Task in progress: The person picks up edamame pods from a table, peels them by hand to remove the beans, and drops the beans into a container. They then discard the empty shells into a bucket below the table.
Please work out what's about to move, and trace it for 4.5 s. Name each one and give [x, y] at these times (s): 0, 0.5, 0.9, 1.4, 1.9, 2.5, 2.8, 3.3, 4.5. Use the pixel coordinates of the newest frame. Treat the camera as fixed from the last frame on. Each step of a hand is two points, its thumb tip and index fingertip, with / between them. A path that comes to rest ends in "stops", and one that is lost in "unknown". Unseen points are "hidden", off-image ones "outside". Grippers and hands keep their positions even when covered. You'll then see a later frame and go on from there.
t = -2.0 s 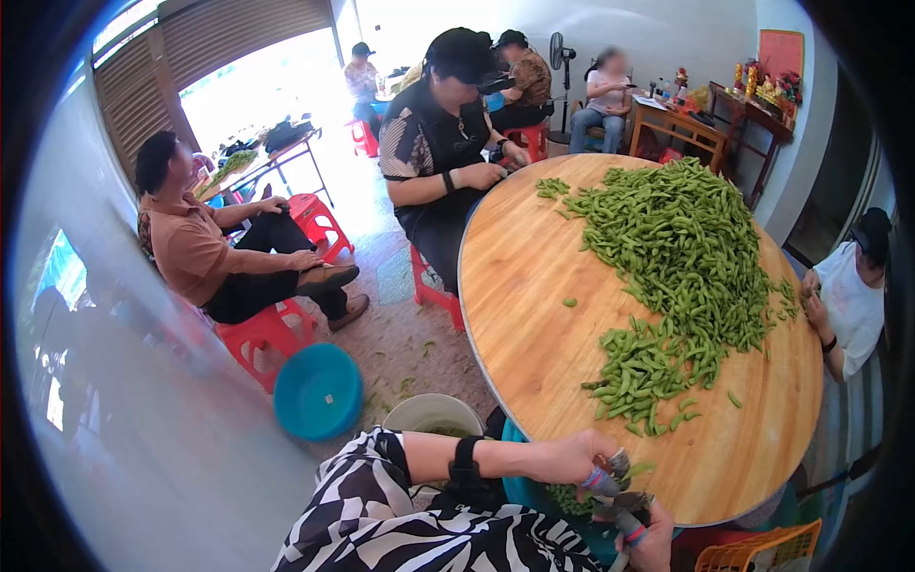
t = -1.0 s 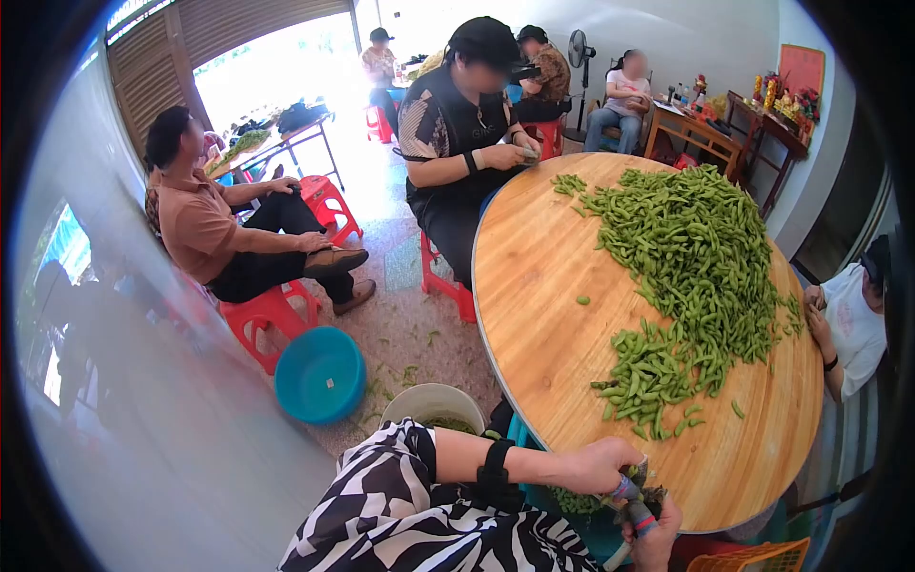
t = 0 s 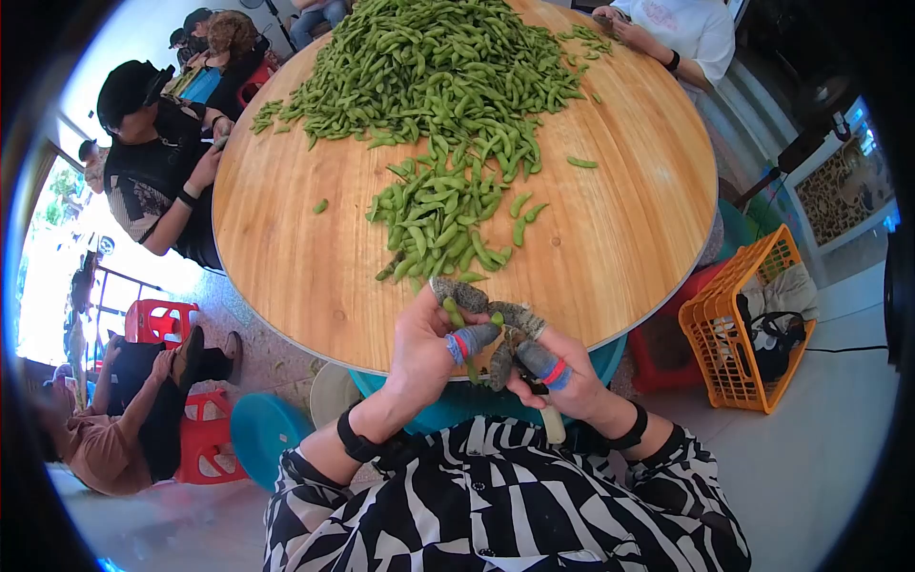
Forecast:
small knife with cream handle: [546, 406] [561, 410] [550, 398] hidden hidden [562, 394] [557, 416] [536, 403] [547, 408]
handful of green edamame pods: [456, 317] [465, 316] [460, 323] [464, 318] [498, 354] [505, 337] [505, 334] [474, 291] [486, 318]
left hand: [491, 333]/[479, 296] [498, 341]/[483, 296] [492, 331]/[478, 293] [483, 332]/[486, 300] [506, 371]/[495, 346] [493, 362]/[495, 328] [492, 351]/[493, 324] [480, 308]/[465, 267] [493, 331]/[487, 305]
right hand: [527, 346]/[497, 318] [538, 347]/[503, 322] [517, 345]/[497, 314] [515, 372]/[499, 335] [508, 360]/[511, 326] [534, 329]/[517, 314] [535, 346]/[504, 328] [511, 337]/[494, 325] [536, 335]/[501, 324]

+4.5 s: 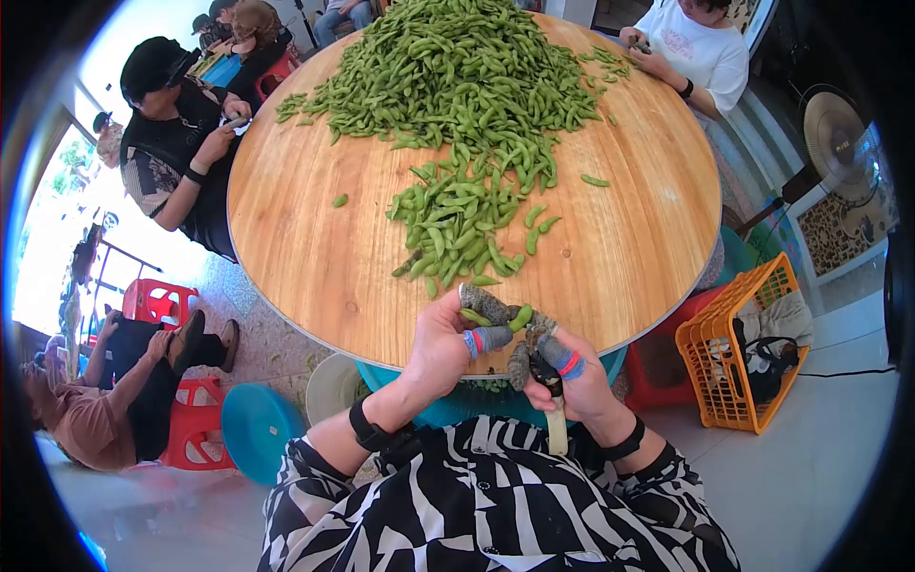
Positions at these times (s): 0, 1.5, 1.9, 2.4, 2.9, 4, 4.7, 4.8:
handful of green edamame pods: [500, 319] [513, 314] [505, 344] [476, 368] [352, 403] hidden hidden hidden
dark-spotted edamame pod: [406, 266] [406, 266] [406, 266] [406, 266] [406, 266] [499, 301] [509, 306] [510, 313]
left hand: [506, 332]/[502, 307] [494, 316]/[496, 316] [496, 346]/[503, 336] [492, 385]/[487, 368] [342, 429]/[340, 419] [488, 316]/[476, 279] [488, 324]/[477, 294] [484, 319]/[477, 294]
right hand: [547, 338]/[514, 325] [536, 330]/[513, 326] [512, 350]/[520, 318] [509, 384]/[506, 359] [510, 385]/[498, 369] [529, 324]/[493, 310] [528, 328]/[500, 312] [529, 325]/[499, 316]

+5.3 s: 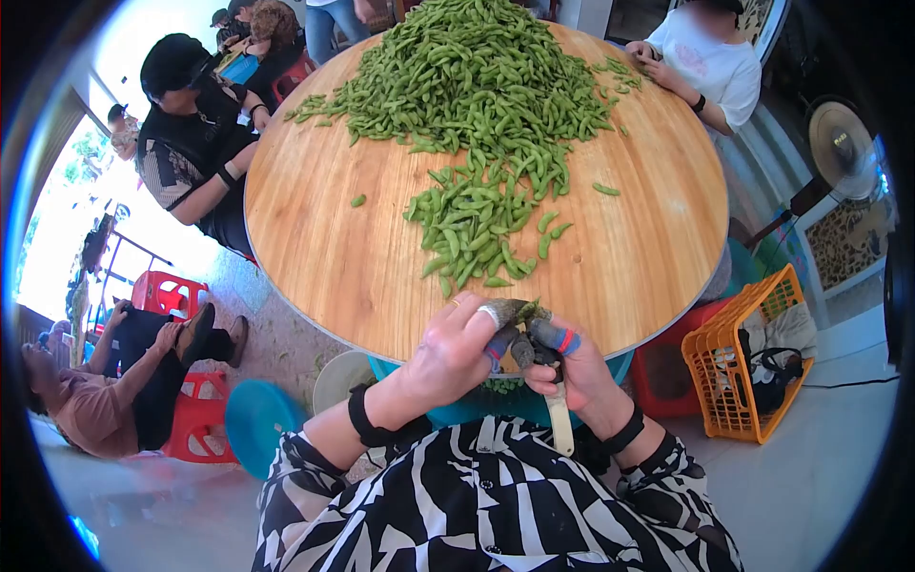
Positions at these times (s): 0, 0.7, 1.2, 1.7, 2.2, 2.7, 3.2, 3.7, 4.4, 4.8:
small knife with cream handle: [556, 403] [563, 406] [567, 409] [554, 413] [546, 418] [554, 415] [562, 412] [555, 394] [554, 399] [563, 405]
dark-spotted edamame pod: [525, 312] [520, 326] [521, 357] [499, 357] [508, 358] hidden hidden hidden hidden hidden
green edamame pod: hidden hidden hidden hidden hidden hidden [439, 260] [492, 301] [512, 316] [514, 331]
left hand: [504, 330]/[513, 311] [511, 339]/[515, 326] [507, 371]/[517, 354] [489, 370]/[493, 349] [499, 376]/[501, 358] [407, 420]/[411, 399] [426, 271]/[427, 263] [483, 306]/[488, 293] [503, 325]/[510, 305] [500, 330]/[504, 316]
right hand: [549, 316]/[520, 322] [530, 335]/[546, 312] [532, 371]/[531, 350] [520, 367]/[519, 355] [509, 378]/[511, 359] [528, 398]/[523, 381] [566, 335]/[540, 340] [546, 321]/[518, 304] [535, 339]/[513, 311] [538, 351]/[517, 319]

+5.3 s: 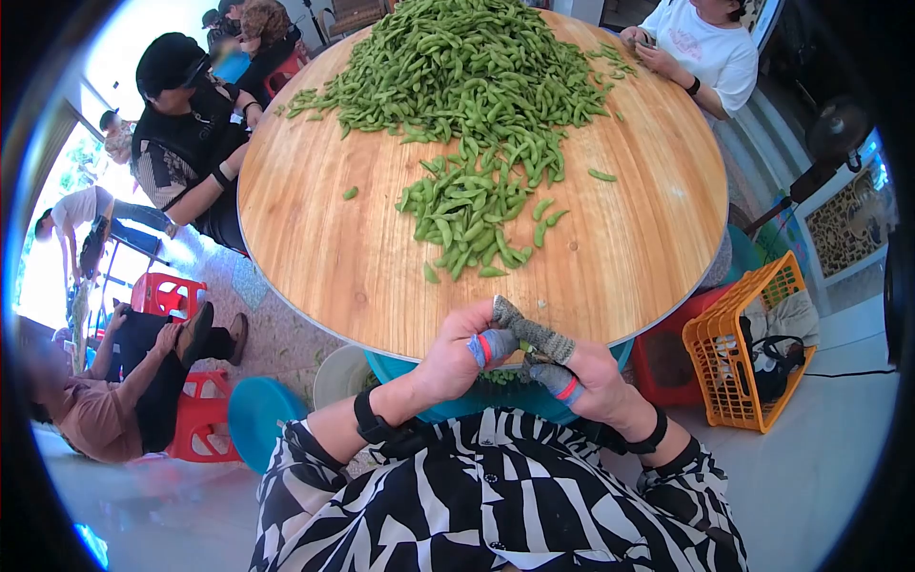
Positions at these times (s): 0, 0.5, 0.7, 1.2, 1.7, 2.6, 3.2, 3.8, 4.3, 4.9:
green edamame pod: [523, 347] [521, 365] [527, 355] [521, 337] [510, 314] [512, 316] [521, 347] hidden hidden hidden
green edamame pod: [430, 273] [430, 273] [430, 273] [430, 273] [430, 273] [430, 273] [430, 273] [430, 273] [430, 272] [511, 310]
left hand: [514, 336]/[519, 334] [510, 359]/[516, 362] [516, 361]/[520, 364] [513, 357]/[525, 337] [495, 339]/[497, 312] [500, 325]/[496, 302] [509, 333]/[513, 315] [369, 404]/[372, 388] [416, 284]/[428, 264] [499, 319]/[494, 293]
right hand: [532, 381]/[527, 335] [531, 382]/[533, 353] [531, 375]/[535, 350] [535, 345]/[520, 338] [547, 344]/[522, 323] [531, 339]/[508, 319] [528, 376]/[520, 339] [536, 383]/[527, 354] [558, 332]/[532, 317] [534, 333]/[506, 311]

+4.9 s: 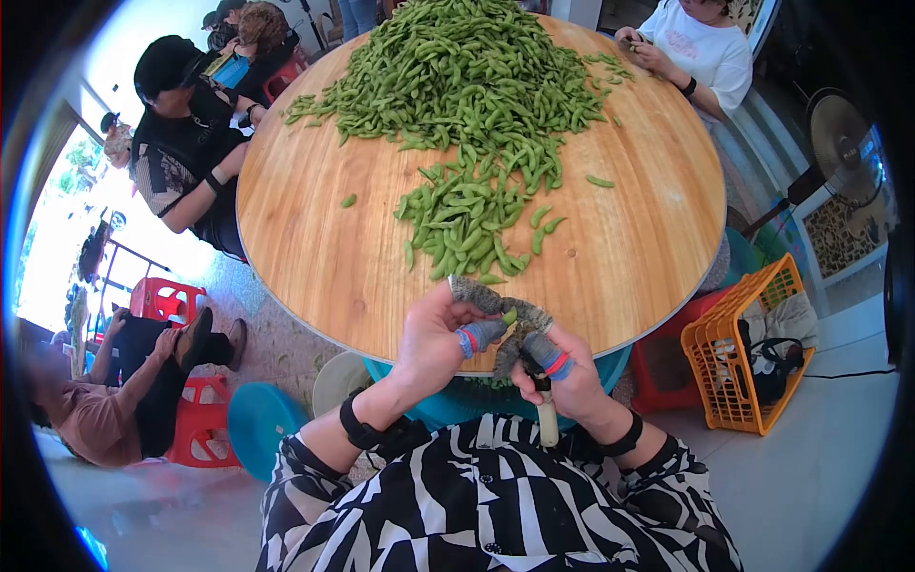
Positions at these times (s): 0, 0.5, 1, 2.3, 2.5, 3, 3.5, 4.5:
small knife with cream handle: [545, 403] [560, 403] hidden [541, 401] [548, 397] [579, 364] [574, 379] [550, 377]
green edamame pod: [509, 317] [512, 329] [532, 355] [503, 309] [506, 308] [517, 278] [518, 293] [513, 312]
left hand: [498, 327]/[493, 302] [497, 330]/[493, 304] [523, 351]/[524, 323] [490, 323]/[490, 297] [494, 322]/[495, 298] [496, 283]/[498, 264] [500, 308]/[501, 284] [500, 320]/[503, 330]
right hand: [532, 341]/[505, 319] [534, 345]/[510, 320] [532, 374]/[533, 339] [531, 331]/[503, 312] [531, 334]/[506, 306] [549, 297]/[521, 275] [545, 303]/[518, 295] [511, 344]/[514, 314]

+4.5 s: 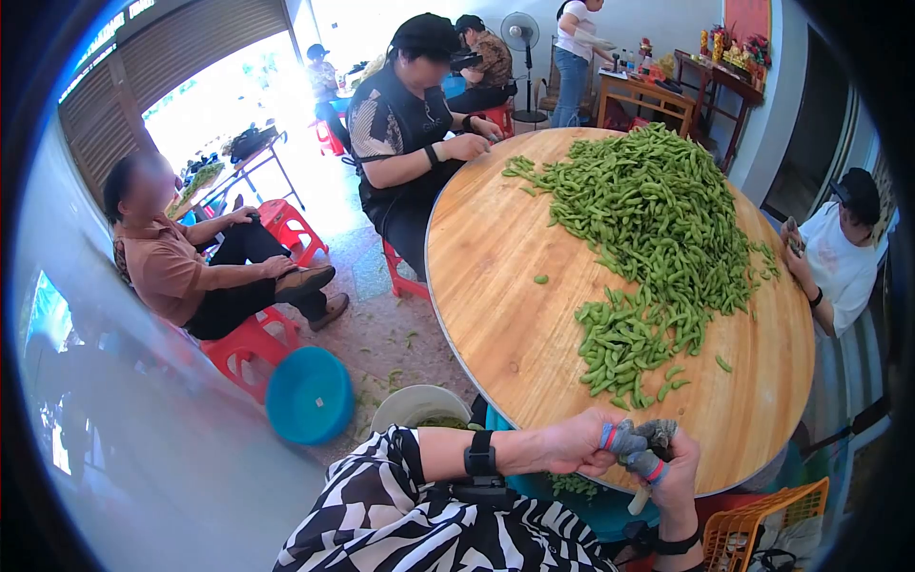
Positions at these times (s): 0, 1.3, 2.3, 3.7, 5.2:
small knife with cream handle: [643, 490] [643, 499] [640, 497] [648, 493] [631, 516]
green edamame pod: hidden [617, 346] [650, 420] [635, 447] [638, 445]
left hand: [630, 436]/[630, 444] [616, 357]/[613, 348] [636, 419]/[639, 408] [625, 452]/[628, 450] [624, 449]/[631, 435]
right hand: [633, 456]/[642, 436] [668, 442]/[648, 424] [661, 440]/[648, 418] [644, 451]/[646, 441] [644, 463]/[633, 435]

